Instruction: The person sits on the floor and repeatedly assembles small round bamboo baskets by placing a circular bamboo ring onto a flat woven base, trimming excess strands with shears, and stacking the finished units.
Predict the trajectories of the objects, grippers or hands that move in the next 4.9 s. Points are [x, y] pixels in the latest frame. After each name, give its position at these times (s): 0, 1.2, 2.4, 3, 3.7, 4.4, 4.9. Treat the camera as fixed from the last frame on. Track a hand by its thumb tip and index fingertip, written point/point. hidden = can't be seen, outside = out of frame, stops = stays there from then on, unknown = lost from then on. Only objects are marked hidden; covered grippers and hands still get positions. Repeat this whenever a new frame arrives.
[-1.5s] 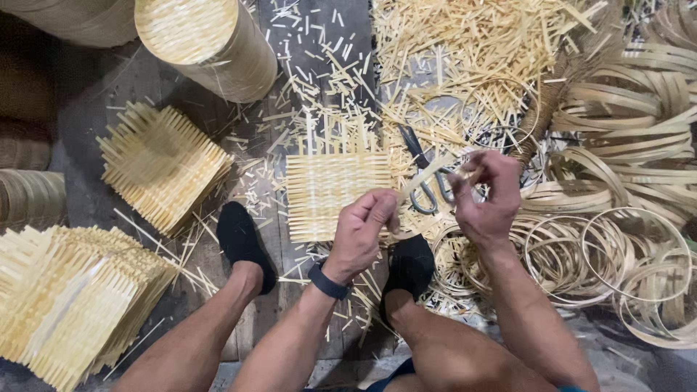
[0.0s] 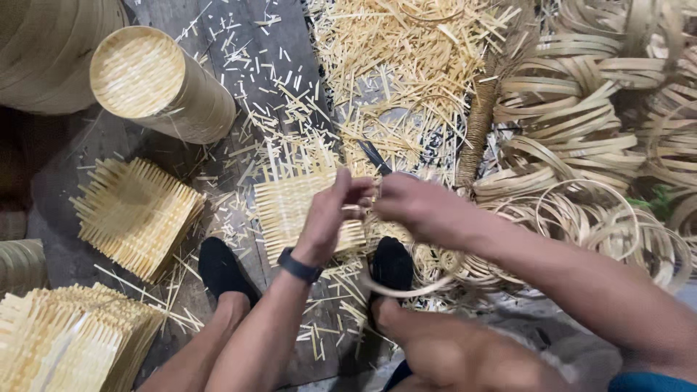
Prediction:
thin bamboo ring: [409, 246] [306, 237] [307, 227] [315, 219] [315, 224] [328, 219] [324, 216]
woven bamboo mat: [305, 211] [305, 211] [305, 211] [305, 211] [305, 211] [326, 213] [321, 213]
left hand: [340, 173]/[369, 184] [254, 202]/[257, 224] [273, 231]/[268, 228] [282, 221]/[277, 220] [283, 223]/[277, 220] [306, 182]/[306, 178] [305, 180]/[305, 175]
right hand: [402, 221]/[376, 210] [337, 185]/[340, 211] [336, 216]/[341, 209] [348, 205]/[346, 205] [345, 211]/[349, 208] [329, 243]/[332, 256] [332, 240]/[340, 249]

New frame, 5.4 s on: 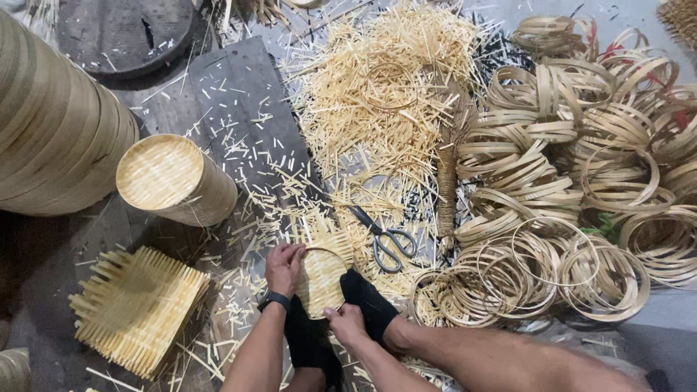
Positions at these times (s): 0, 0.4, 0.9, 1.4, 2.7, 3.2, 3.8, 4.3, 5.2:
thin bamboo ring: [321, 283] [319, 282] [318, 289] [317, 285] [325, 306] [311, 297] [326, 285] [330, 276] [332, 278]
woven bamboo mat: [321, 279] [320, 278] [320, 290] [320, 289] [334, 316] [309, 312] [325, 282] [328, 272] [331, 276]
round wooden mold with block handle: hidden hidden hidden hidden [318, 299] [308, 293] [327, 284] [331, 276] [335, 278]
large metal shears: [380, 233] [380, 233] [380, 233] [380, 233] [380, 233] [380, 233] [377, 246] [376, 265] [360, 256]
left hand: [303, 250]/[302, 245] [301, 250]/[301, 247] [299, 253]/[300, 251] [294, 250]/[291, 247] [316, 342]/[318, 331] [257, 327]/[258, 320] [347, 297]/[306, 275] [347, 293]/[317, 266] [328, 306]/[330, 263]
right hand: [326, 309]/[330, 318] [330, 308]/[333, 315] [305, 247]/[312, 249] [299, 244]/[305, 244] [345, 295]/[341, 268] [313, 331]/[300, 290] [386, 271]/[396, 250] [377, 277]/[389, 261] [374, 259]/[383, 248]

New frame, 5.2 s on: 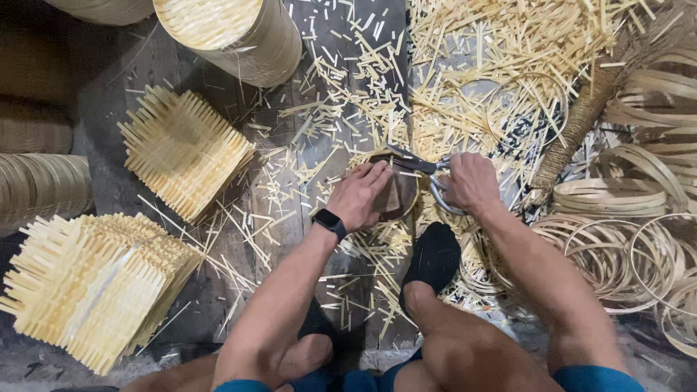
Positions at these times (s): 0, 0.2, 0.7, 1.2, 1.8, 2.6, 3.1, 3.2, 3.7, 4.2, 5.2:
thin bamboo ring: [386, 187] [377, 183] [375, 187] [364, 188] [371, 187] [370, 191] [370, 190] [371, 189] [371, 193] [382, 203] [378, 204]
woven bamboo mat: [386, 185] [377, 181] [375, 185] [364, 185] [369, 184] hidden hidden hidden hidden hidden hidden
round wooden mold with block handle: [389, 188] [379, 183] [377, 188] [365, 187] [373, 187] [372, 190] [371, 189] [372, 188] [373, 193] [383, 205] [378, 204]
large metal shears: [429, 169] [439, 172] [432, 171] [424, 176] [420, 173] [420, 173] [427, 174] [425, 171] [458, 157] stops
left hand: [372, 214]/[389, 169] [388, 209]/[367, 165] [374, 208]/[369, 166] [387, 199]/[342, 171] [378, 215]/[367, 162] [380, 214]/[366, 162] [379, 217]/[380, 168] [390, 215]/[380, 170] [386, 228]/[388, 180] [375, 172]/[374, 167] [344, 205]/[341, 206]
right hand: [445, 181]/[462, 172] [447, 186]/[467, 178] [440, 184]/[459, 174] [429, 192]/[456, 175] [432, 184]/[451, 179] [431, 185]/[453, 180] [440, 183]/[457, 176] [437, 185]/[458, 174] [460, 178]/[484, 175] [410, 190]/[415, 190] [411, 207]/[412, 212]

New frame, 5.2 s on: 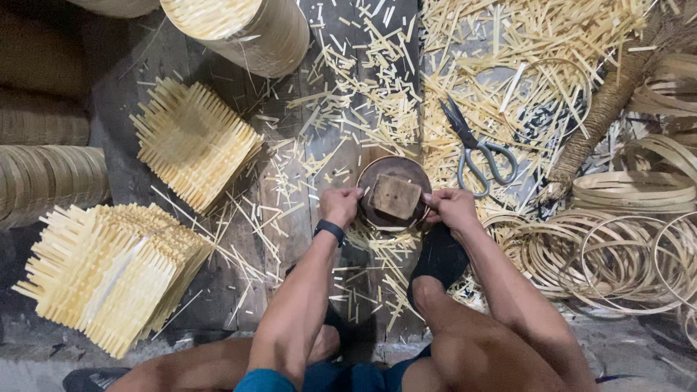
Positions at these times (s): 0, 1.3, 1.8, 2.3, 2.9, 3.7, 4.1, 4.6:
thin bamboo ring: [393, 193] [374, 184] [365, 164] outside outside outside stops
woven bamboo mat: hidden [374, 184] [365, 164] outside outside outside stops
round wooden mold with block handle: [393, 193] [434, 192] [451, 195] [441, 196] [432, 201] [376, 177] [378, 175] hidden
woven bamboo mat: [196, 143] [196, 143] [196, 143] [196, 143] [196, 143] [196, 143] [180, 133] [367, 173]
left hand: [358, 193]/[355, 193] [347, 157]/[354, 173] [393, 195]/[392, 179] [220, 25]/[231, 12] [227, 28]/[237, 19] [259, 163]/[226, 136] [202, 151]/[204, 153] [371, 230]/[377, 218]
right hand: [426, 196]/[427, 201] [453, 201]/[450, 176] [473, 200]/[471, 181] [461, 202]/[458, 189] [450, 201]/[451, 182] [411, 191]/[408, 199] [427, 185]/[421, 192] [419, 169]/[420, 172]

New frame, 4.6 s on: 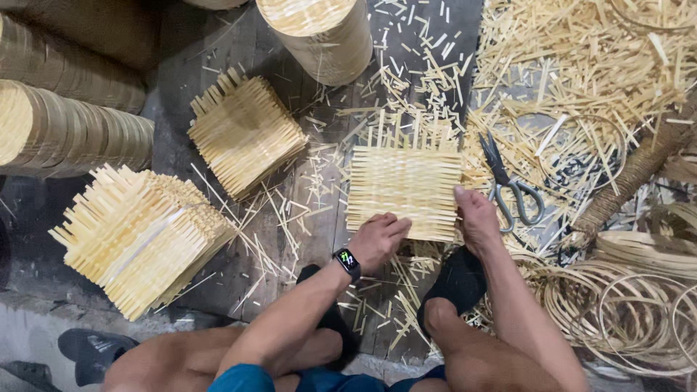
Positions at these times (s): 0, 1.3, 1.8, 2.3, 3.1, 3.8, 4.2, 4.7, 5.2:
woven bamboo mat: [404, 187] [431, 195] stops
thin bamboo ring: hidden [675, 144] [481, 270] [485, 294] [448, 260] [442, 224] [422, 197] stops
left hand: [397, 243]/[405, 232] [369, 164]/[347, 148] [454, 194]/[463, 196] [449, 191]/[461, 242] [422, 175]/[440, 207] [404, 160]/[391, 182] [379, 169]/[380, 169] [384, 185]/[380, 176] [383, 185]/[376, 192]
right hand: [451, 193]/[450, 196] [604, 178]/[602, 178] [528, 251]/[545, 219] [456, 258]/[461, 237] [450, 207]/[468, 180] [505, 174]/[499, 211] [470, 197]/[472, 194] [462, 197]/[469, 192] [459, 200]/[471, 200]

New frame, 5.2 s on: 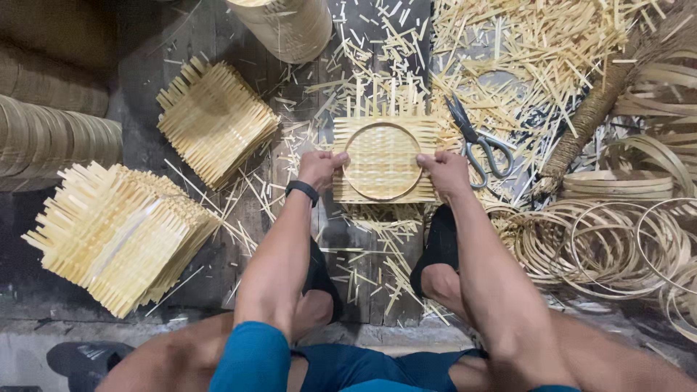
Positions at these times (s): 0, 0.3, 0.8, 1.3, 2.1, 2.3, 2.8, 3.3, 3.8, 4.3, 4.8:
round wooden mold with block handle: hidden hidden hidden hidden hidden hidden hidden hidden [382, 162] [372, 164] [373, 151]
woven bamboo mat: [383, 156] [383, 156] [383, 156] [383, 156] [368, 155] [363, 160] [364, 153] [360, 152] [379, 137] [381, 190] [373, 146]
thin bamboo ring: [382, 161] [379, 161] [385, 158] [386, 160] [383, 159] [380, 163] [370, 166] [368, 164] [380, 142] [376, 165] [374, 152]
left hand: [347, 157]/[342, 165] [345, 154]/[330, 155] [349, 156]/[342, 153] [349, 155]/[344, 151] [374, 123]/[377, 119] [381, 123]/[382, 122] [375, 123]/[370, 119] [343, 145]/[342, 147] [365, 134]/[347, 111] [346, 192]/[353, 183] [306, 160]/[303, 151]
right hand: [418, 160]/[430, 160] [417, 155]/[436, 151] [420, 153]/[424, 148] [422, 155]/[427, 150] [378, 195]/[387, 206] [386, 150]/[391, 137] [387, 114]/[389, 123] [344, 125]/[369, 131] [526, 130]/[535, 125] [386, 194]/[383, 145] [365, 177]/[373, 133]

